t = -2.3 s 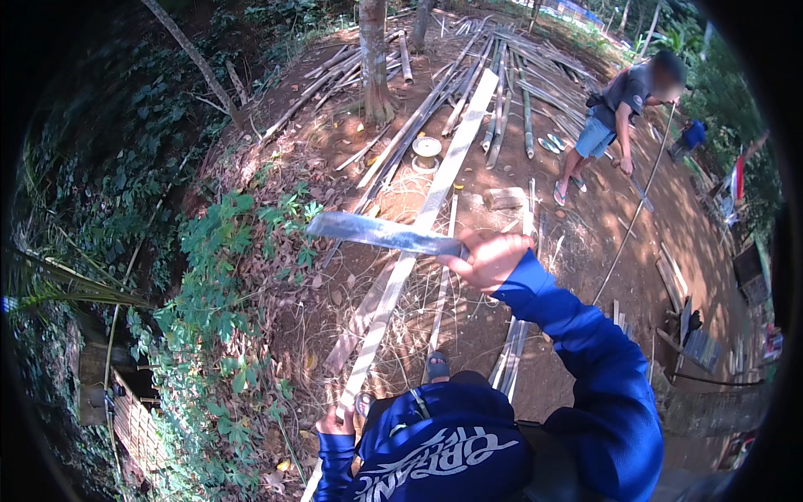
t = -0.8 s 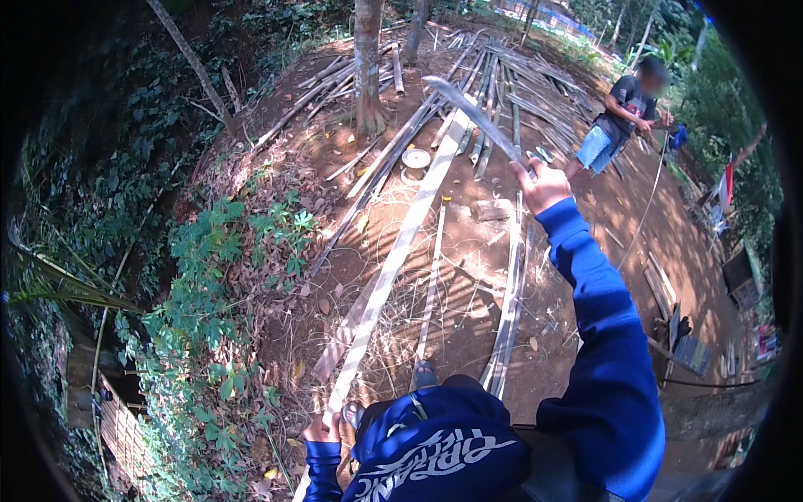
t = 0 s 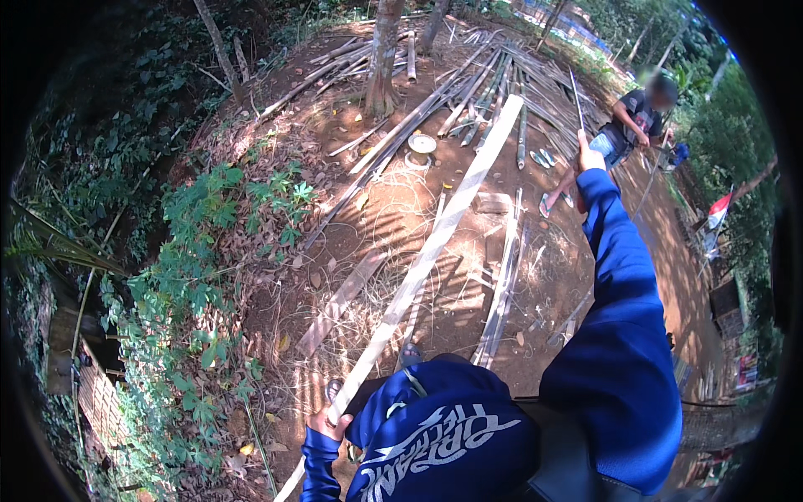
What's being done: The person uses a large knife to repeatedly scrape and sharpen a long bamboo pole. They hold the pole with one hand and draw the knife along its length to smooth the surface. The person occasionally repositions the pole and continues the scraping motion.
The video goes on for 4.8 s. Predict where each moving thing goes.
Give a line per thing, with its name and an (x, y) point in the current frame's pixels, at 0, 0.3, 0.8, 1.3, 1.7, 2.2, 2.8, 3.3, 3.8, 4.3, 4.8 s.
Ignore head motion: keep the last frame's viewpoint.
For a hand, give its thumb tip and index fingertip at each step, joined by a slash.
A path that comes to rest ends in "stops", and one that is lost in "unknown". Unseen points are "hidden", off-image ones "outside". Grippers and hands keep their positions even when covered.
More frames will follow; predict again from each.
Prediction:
machete: (578, 107) (498, 122) (509, 136) (500, 135) (326, 313) (394, 206) (413, 194) (495, 104) (557, 92) (545, 128) (522, 144)
long bamboo strip: (419, 270) (404, 263) (387, 256) (370, 260) (371, 266) (391, 252) (420, 241) (434, 222) (436, 209) (440, 219) (443, 227)
left hand: (353, 414)/(341, 411) (339, 430)/(340, 431) (316, 428)/(316, 426) (324, 389)/(320, 396) (346, 352)/(341, 342) (365, 332)/(358, 335) (380, 337)/(379, 333) (389, 343)/(387, 343) (386, 342)/(382, 349) (399, 349)/(392, 349) (410, 349)/(399, 356)
right hand: (575, 131)/(579, 155) (489, 151)/(474, 158) (459, 159)/(460, 157) (470, 176)/(464, 187) (386, 333)/(393, 318) (437, 245)/(453, 238) (466, 221)/(485, 215) (530, 134)/(541, 134) (567, 119)/(557, 146) (547, 158)/(528, 175) (532, 189)/(519, 208)

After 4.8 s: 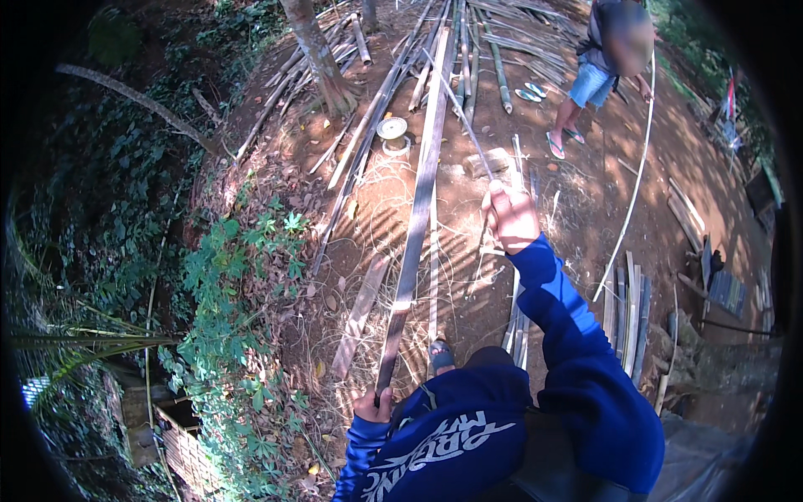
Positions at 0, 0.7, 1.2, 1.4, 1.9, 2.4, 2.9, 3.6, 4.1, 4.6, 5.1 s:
machete: (463, 122) (466, 187) (425, 228) (390, 257) (359, 249) (345, 211) (327, 388) (290, 398) (275, 347) (281, 299) (312, 272)
long bamboo strip: (413, 245) (394, 250) (397, 276) (432, 305) (398, 320) (403, 308) (343, 247) (350, 294) (354, 320) (359, 341) (357, 331)
left hand: (391, 390)/(385, 396) (378, 385)/(375, 391) (364, 377)/(366, 373) (382, 370)/(384, 370) (347, 410)/(317, 412) (348, 431)/(341, 424) (325, 277)/(312, 274) (300, 274)/(300, 280) (220, 377)/(216, 362) outside outside
right hand: (492, 184)/(485, 210) (475, 241)/(458, 260) (432, 271)/(439, 247) (414, 283)/(407, 270) (384, 243)/(388, 261) (376, 215)/(376, 236) (329, 411)/(329, 404) (299, 419)/(305, 421) (295, 384)/(300, 392) (295, 324)/(304, 330) (322, 292)/(325, 302)

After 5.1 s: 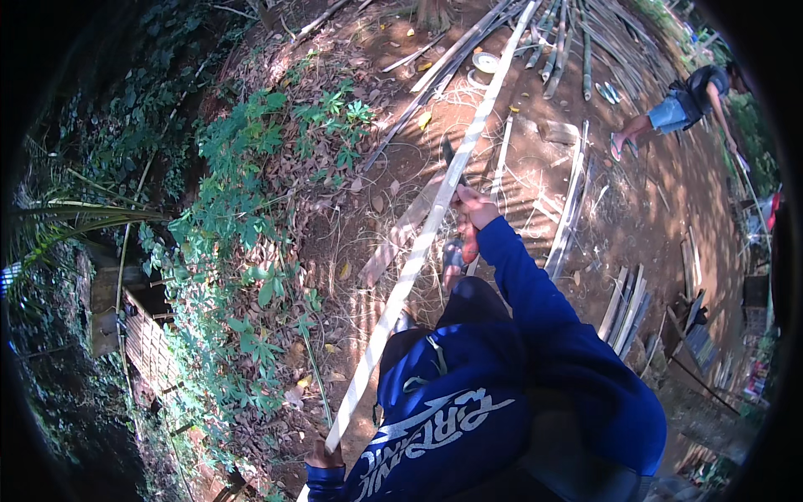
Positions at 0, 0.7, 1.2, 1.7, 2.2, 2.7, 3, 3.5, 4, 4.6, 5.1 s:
machete: (452, 163) (521, 241) (500, 305) (475, 363) (431, 444) (460, 450) (458, 452) (450, 457) (441, 458) (433, 467) (462, 482)
long bamboo strip: (424, 241) (444, 64) (460, 41) (460, 41) hidden hidden hidden hidden hidden hidden hidden
long pale bamboo slat: (568, 207) (568, 207) (568, 207) (568, 207) (568, 207) (568, 207) (568, 207) (491, 371) (496, 385) outside hidden
left hand: (337, 446)/(326, 445) (422, 112)/(406, 109) (477, 166)/(473, 170) (369, 270)/(364, 279) (395, 339)/(387, 343) (458, 321)/(454, 321) (468, 385)/(471, 382) (477, 387)/(483, 389) (483, 401)/(487, 403) outside unknown
right hand: (458, 187)/(454, 199) (519, 245)/(520, 242) (509, 311)/(507, 316) (460, 372)/(461, 375) (416, 440)/(413, 440) (444, 445)/(443, 444) (446, 457)/(444, 456) (436, 471)/(439, 469) (424, 466)/(426, 466) (422, 458)/(425, 461) (445, 479)/(458, 482)

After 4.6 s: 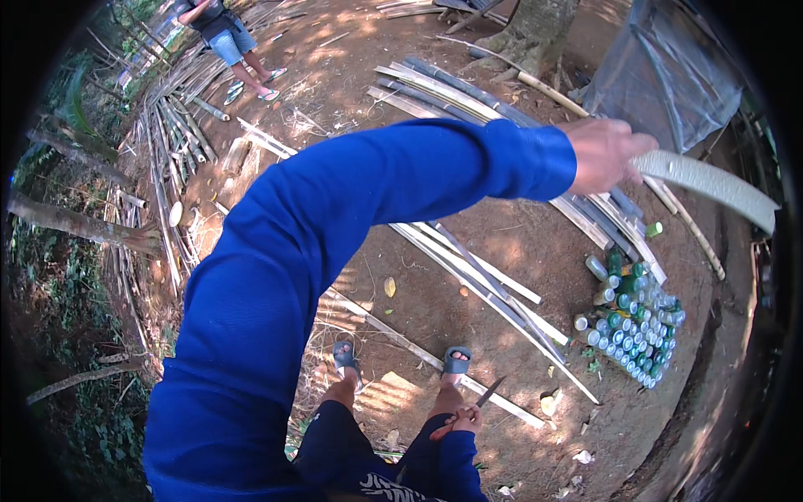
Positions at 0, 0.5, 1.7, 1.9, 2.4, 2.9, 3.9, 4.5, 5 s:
machete: (487, 394) (523, 364) (122, 421) (96, 430) (123, 436) (170, 490) (167, 443) (166, 388) (169, 501)
long pale bamboo slat: (652, 163) hidden (111, 472) (96, 459) (124, 500) outside outside (147, 501) outside
right hand: (461, 406)/(470, 403) (501, 389)/(525, 367) (152, 426)/(143, 414) (126, 420)/(114, 411) (145, 414)/(137, 409) (199, 483)/(185, 474) (198, 432)/(190, 422) (207, 391)/(197, 380) (190, 471)/(178, 464)

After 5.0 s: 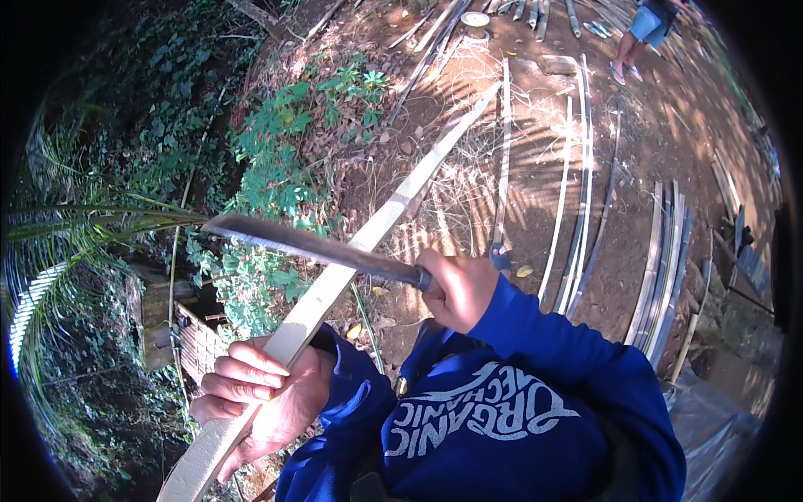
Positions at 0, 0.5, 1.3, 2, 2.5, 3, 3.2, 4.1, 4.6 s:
machete: (316, 248) (283, 286) (331, 225) (366, 170) (455, 116) (352, 227) (368, 181) (380, 186) (315, 268)
long pale bamboo slat: (324, 291) (343, 288) (362, 264) (371, 239) (412, 219) (437, 188) (429, 221) (379, 264) (400, 211)
left hand: (226, 474)/(239, 412) (243, 468)/(258, 411) outside/(250, 424) outside/(215, 441) outside outside outside/(325, 484) (269, 455)/(305, 424) (226, 457)/(272, 437)
right hand: (435, 284)/(431, 264) (429, 313)/(426, 294) (451, 249)/(452, 239) (468, 200)/(465, 189) (506, 162)/(502, 152) (520, 211)/(511, 193) (504, 227)/(494, 208) (465, 240)/(469, 228) (469, 227)/(455, 208)

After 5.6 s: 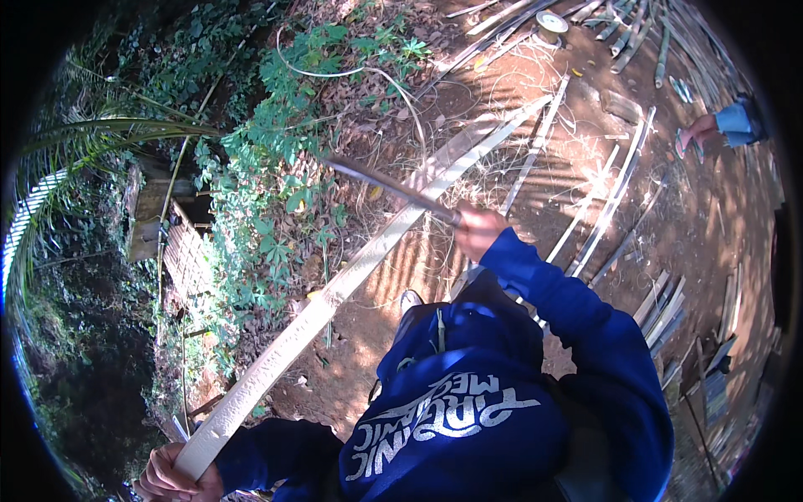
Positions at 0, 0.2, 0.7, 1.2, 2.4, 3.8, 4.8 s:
machete: (391, 187) (468, 151) (512, 145) (440, 145) (373, 257) (502, 152) (463, 140)
long pale bamboo slat: (336, 291) (359, 275) (371, 266) (378, 260) (396, 269) (394, 272) hidden
right hand: (468, 231)/(467, 216) (507, 203)/(507, 191) (545, 192)/(544, 183) (514, 200)/(515, 192) (501, 293)/(506, 265) (528, 206)/(532, 211) (514, 201)/(521, 197)

